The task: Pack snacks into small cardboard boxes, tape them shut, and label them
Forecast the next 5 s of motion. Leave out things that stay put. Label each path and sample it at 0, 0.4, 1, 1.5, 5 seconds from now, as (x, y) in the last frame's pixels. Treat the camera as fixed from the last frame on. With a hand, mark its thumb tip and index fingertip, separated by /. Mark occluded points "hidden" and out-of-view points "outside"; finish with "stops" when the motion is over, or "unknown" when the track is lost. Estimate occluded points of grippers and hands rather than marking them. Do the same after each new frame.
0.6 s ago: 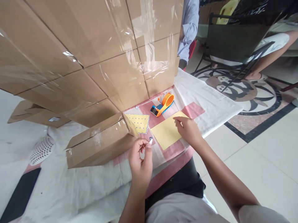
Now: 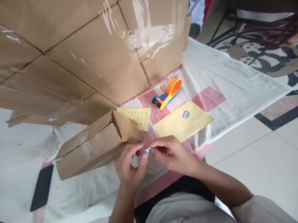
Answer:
brown cardboard box: (95, 146) (95, 146) (101, 143) (95, 145) (193, 38)
small blue-edged label: (148, 150) (153, 139) (131, 127) (131, 128) (191, 43)
left hand: (144, 152)/(144, 147) (149, 145)/(152, 140) (125, 146)/(102, 126) (120, 150)/(109, 131) unknown
right hand: (151, 151)/(147, 158) (156, 135)/(155, 139) (128, 126)/(134, 130) (130, 147)/(129, 130) (191, 58)/(196, 54)

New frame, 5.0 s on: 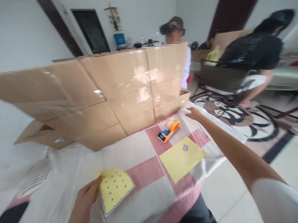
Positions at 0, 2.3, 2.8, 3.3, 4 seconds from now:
brown cardboard box: hidden (131, 179) (124, 158) (120, 146) (108, 154)
small blue-edged label: hidden outside outside (117, 213) (185, 157)

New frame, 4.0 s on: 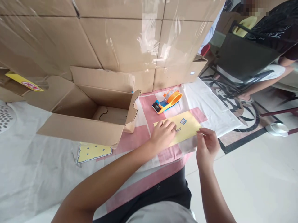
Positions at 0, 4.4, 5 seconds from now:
plain yellow backing sheet: (181, 128) (161, 129) (161, 129)
small blue-edged label: (178, 129) (169, 124) (169, 124)
right hand: (200, 133)/(201, 131) (119, 173)/(115, 159) (172, 124)/(173, 127)

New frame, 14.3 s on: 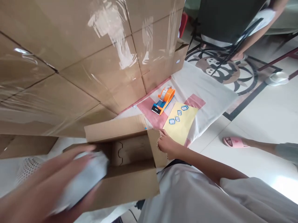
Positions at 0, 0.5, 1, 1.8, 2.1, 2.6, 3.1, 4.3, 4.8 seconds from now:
brown cardboard box: (123, 161) (122, 161) (133, 157) (129, 150) (131, 149) (128, 149) (126, 150) (118, 156) (118, 156)
right hand: (155, 155)/(148, 139) (155, 161)/(147, 133) (155, 167)/(146, 131) (152, 155)/(143, 123) (152, 154)/(142, 135) (153, 154)/(144, 136) (171, 140)/(167, 130) (180, 117)/(178, 118) (183, 115)/(181, 115)

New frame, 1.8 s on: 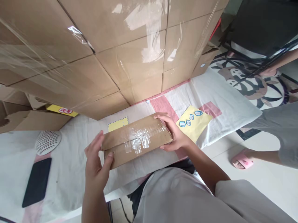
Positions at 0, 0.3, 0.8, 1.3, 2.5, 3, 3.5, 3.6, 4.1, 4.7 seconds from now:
brown cardboard box: (136, 141) (138, 140) (136, 139) (133, 139) (125, 143) (125, 143) (125, 143) (127, 139) (124, 143) (125, 143)
plain yellow backing sheet: (194, 123) (194, 123) (194, 123) (194, 123) (189, 127) (189, 121) (196, 119) stops
small blue-edged label: (188, 123) (188, 123) (188, 123) (188, 123) (188, 120) (191, 119) (165, 133) (162, 133) hidden hidden
left hand: (111, 150)/(105, 135) (135, 159)/(129, 140) (136, 156)/(130, 141) (138, 156)/(122, 138) (197, 158)/(202, 149) (193, 139)/(188, 126) (175, 159)/(168, 138) (169, 155)/(161, 133) (147, 152)/(141, 134) (147, 152)/(140, 136)
right hand: (160, 149)/(157, 117) (159, 149)/(154, 129) (159, 149)/(154, 130) (179, 141)/(177, 130) (192, 121)/(190, 121) (196, 120)/(193, 119) (167, 130)/(166, 132) (164, 132)/(163, 133) (167, 140)/(161, 132) (166, 144)/(162, 135)

